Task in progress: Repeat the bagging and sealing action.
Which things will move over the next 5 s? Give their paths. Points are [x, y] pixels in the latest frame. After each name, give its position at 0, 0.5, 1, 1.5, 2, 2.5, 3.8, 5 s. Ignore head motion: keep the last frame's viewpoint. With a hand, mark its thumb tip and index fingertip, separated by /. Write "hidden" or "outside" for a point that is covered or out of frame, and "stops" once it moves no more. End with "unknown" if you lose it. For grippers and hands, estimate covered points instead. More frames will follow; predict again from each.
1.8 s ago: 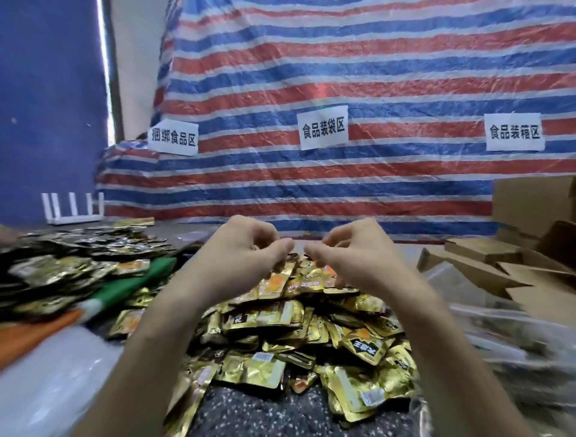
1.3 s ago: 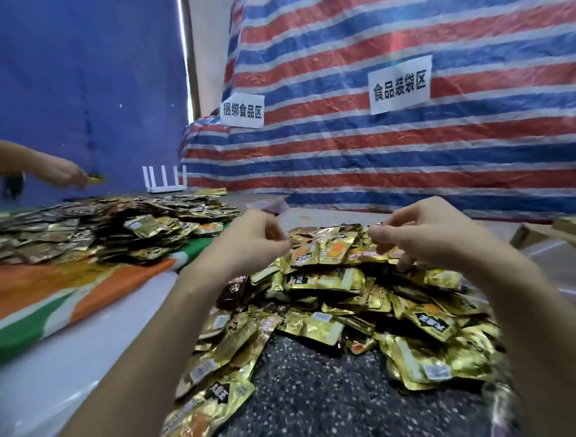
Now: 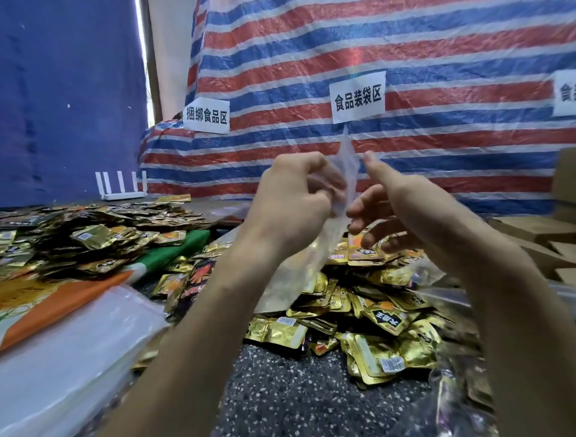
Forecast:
clear zip bag: [306, 248] [328, 250] [347, 270] [358, 297] [337, 274] [336, 300] [322, 312] [333, 306]
black snack packet bundle: hidden hidden hidden hidden hidden hidden [299, 215] [325, 277]
left hand: [322, 196]/[347, 190] [355, 229]/[366, 225] [337, 221]/[337, 233] [369, 240]/[366, 243] [294, 221]/[294, 224] [299, 227]/[304, 234] [277, 191]/[282, 196] [346, 201]/[336, 217]
right hand: [366, 151]/[350, 218] [357, 217]/[354, 235] [342, 239]/[352, 261] [347, 218]/[357, 253] [392, 249]/[375, 222] [381, 250]/[351, 269] [350, 264]/[340, 271] [339, 233]/[332, 235]

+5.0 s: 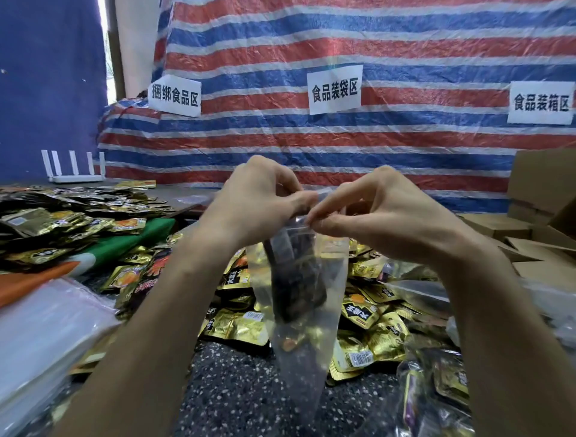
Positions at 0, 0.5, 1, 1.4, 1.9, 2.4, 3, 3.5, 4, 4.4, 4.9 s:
clear zip bag: [301, 302] [316, 303] [321, 302] [320, 303] [318, 308] [313, 312] [315, 309] [325, 297] [310, 296] stops
black snack packet bundle: [295, 270] [311, 343] [313, 345] [313, 345] [311, 348] [309, 348] [313, 347] [300, 336] [271, 325] stops
gold snack packet bundle: [236, 326] [236, 326] [240, 280] [242, 246] [246, 208] [291, 176] [321, 238] [340, 333] [312, 341] [313, 337] [307, 338]
left hand: [320, 189]/[308, 206] [257, 204]/[257, 215] [271, 338]/[275, 306] [260, 316]/[251, 308] [223, 189]/[234, 201] [262, 155]/[282, 167] [297, 200]/[300, 219] [297, 224]/[292, 231] [270, 229]/[279, 206] [261, 223]/[260, 221] [252, 221]/[252, 221]
right hand: [311, 222]/[304, 224] [333, 215]/[330, 223] [339, 216]/[331, 223] [337, 221]/[329, 228] [330, 227]/[323, 234] [321, 231]/[313, 237] [318, 222]/[309, 225] [327, 209]/[340, 223] [358, 250]/[358, 244] [366, 241]/[364, 236] [367, 235]/[371, 221]

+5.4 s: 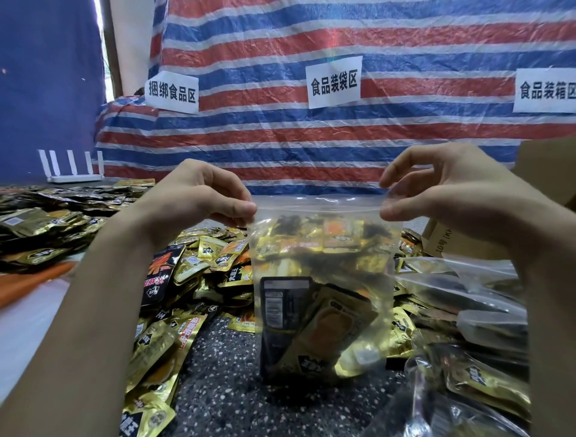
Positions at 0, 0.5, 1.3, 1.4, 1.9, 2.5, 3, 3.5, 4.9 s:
clear zip bag: [322, 287] [340, 300] [340, 299] [341, 300] [329, 297] [319, 290] [318, 289] [311, 286] [326, 299]
black snack packet bundle: [283, 320] [295, 324] [291, 323] [291, 324] [288, 321] [279, 317] [277, 314] [270, 312] [286, 327]
gold snack packet bundle: [326, 333] [349, 348] [345, 352] [345, 352] [340, 344] [325, 339] [322, 335] [313, 330] [331, 338]
left hand: [258, 213]/[256, 215] [298, 210]/[298, 211] [303, 213]/[299, 220] [311, 215]/[303, 227] [295, 207]/[293, 220] [294, 210]/[292, 221] [283, 208]/[282, 220] [278, 206]/[276, 216] [334, 218]/[323, 231]
right hand: [375, 219]/[375, 191] [296, 206]/[300, 215] [306, 213]/[312, 224] [303, 213]/[311, 226] [312, 214]/[318, 223] [325, 222]/[332, 228] [326, 217]/[334, 224] [332, 221]/[347, 231] [331, 226]/[336, 237]

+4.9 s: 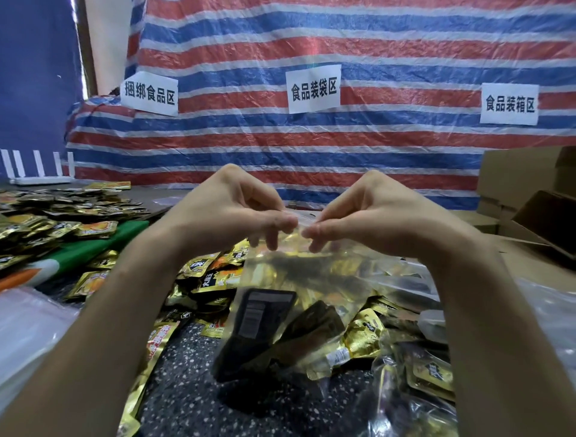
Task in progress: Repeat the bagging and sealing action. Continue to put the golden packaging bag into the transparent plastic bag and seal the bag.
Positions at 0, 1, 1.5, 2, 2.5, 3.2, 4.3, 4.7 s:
clear zip bag: [292, 302] [274, 298] [260, 303] [397, 185] [469, 295] hidden hidden hidden
black snack packet bundle: [252, 331] [234, 329] [222, 325] [365, 191] hidden hidden hidden hidden
gold snack packet bundle: [297, 341] [282, 339] [271, 342] [406, 219] hidden hidden hidden hidden
clear zip bag with red strip: hidden hidden hidden hidden hidden hidden outside [8, 290]
left hand: [300, 221]/[291, 234] [248, 214]/[254, 227] [273, 214]/[274, 230] [351, 216]/[353, 168] [362, 260]/[372, 253] [272, 176]/[283, 174] outside [71, 243]/[68, 253]
right hand: [299, 229]/[303, 240] [345, 234]/[343, 239] [293, 281]/[293, 223] [439, 133]/[437, 131] [451, 288]/[455, 293] [263, 191]/[251, 188] [265, 250]/[269, 258] [260, 212]/[267, 248]

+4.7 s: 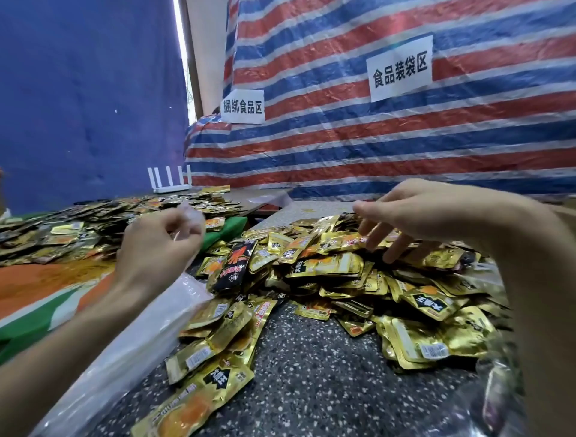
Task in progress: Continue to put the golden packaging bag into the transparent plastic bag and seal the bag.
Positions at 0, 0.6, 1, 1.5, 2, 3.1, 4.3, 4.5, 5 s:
clear zip bag with red strip: [176, 261] [374, 285] [366, 293] [379, 249] [374, 224] [360, 264] [356, 292] [359, 295] [368, 277]
gold snack packet bundle: hidden hidden hidden hidden hidden hidden [329, 144] [338, 164] [365, 243]
left hand: [208, 230]/[207, 238] [424, 213]/[432, 226] [415, 222]/[408, 240] [412, 235]/[396, 237] [338, 192]/[339, 198] [337, 266]/[337, 264] [313, 115]/[315, 120] [329, 131]/[329, 134] [367, 176]/[359, 198]
right hand: [349, 201]/[356, 235] [407, 205]/[407, 226] [373, 192]/[392, 238] [395, 210]/[397, 222] [410, 196]/[423, 203] [396, 218]/[388, 216] [372, 232]/[361, 229] [373, 226]/[362, 221] [369, 194]/[364, 191]

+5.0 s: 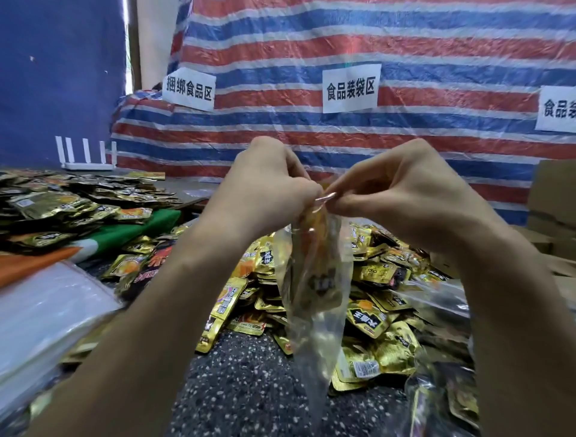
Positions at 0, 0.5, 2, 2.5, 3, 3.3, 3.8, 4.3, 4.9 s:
clear zip bag with red strip: [315, 297] [304, 300] [296, 304] [304, 310] [288, 300] [278, 306] [286, 305] [312, 298] [317, 294]
gold snack packet bundle: [313, 257] [293, 345] [289, 350] [289, 346] [256, 333] [247, 337] [247, 336] [284, 332] [286, 330]
gold snack packet bundle: [221, 311] [221, 311] [297, 188] [308, 319] [291, 330] [282, 338] [283, 341] [328, 342] [334, 340]
left hand: [322, 183]/[312, 206] [251, 211]/[240, 222] [291, 186]/[294, 163] [337, 175]/[306, 226] [289, 212]/[286, 215] [257, 225]/[270, 221] [255, 223]/[259, 219] [241, 216]/[248, 202] [244, 212]/[253, 190]
right hand: [325, 203]/[320, 199] [331, 209]/[330, 210] [320, 214]/[317, 213] [330, 209]/[329, 207] [320, 221]/[336, 221] [330, 251]/[336, 247] [357, 268]/[364, 256] [393, 238]/[376, 220] [395, 227]/[377, 206]

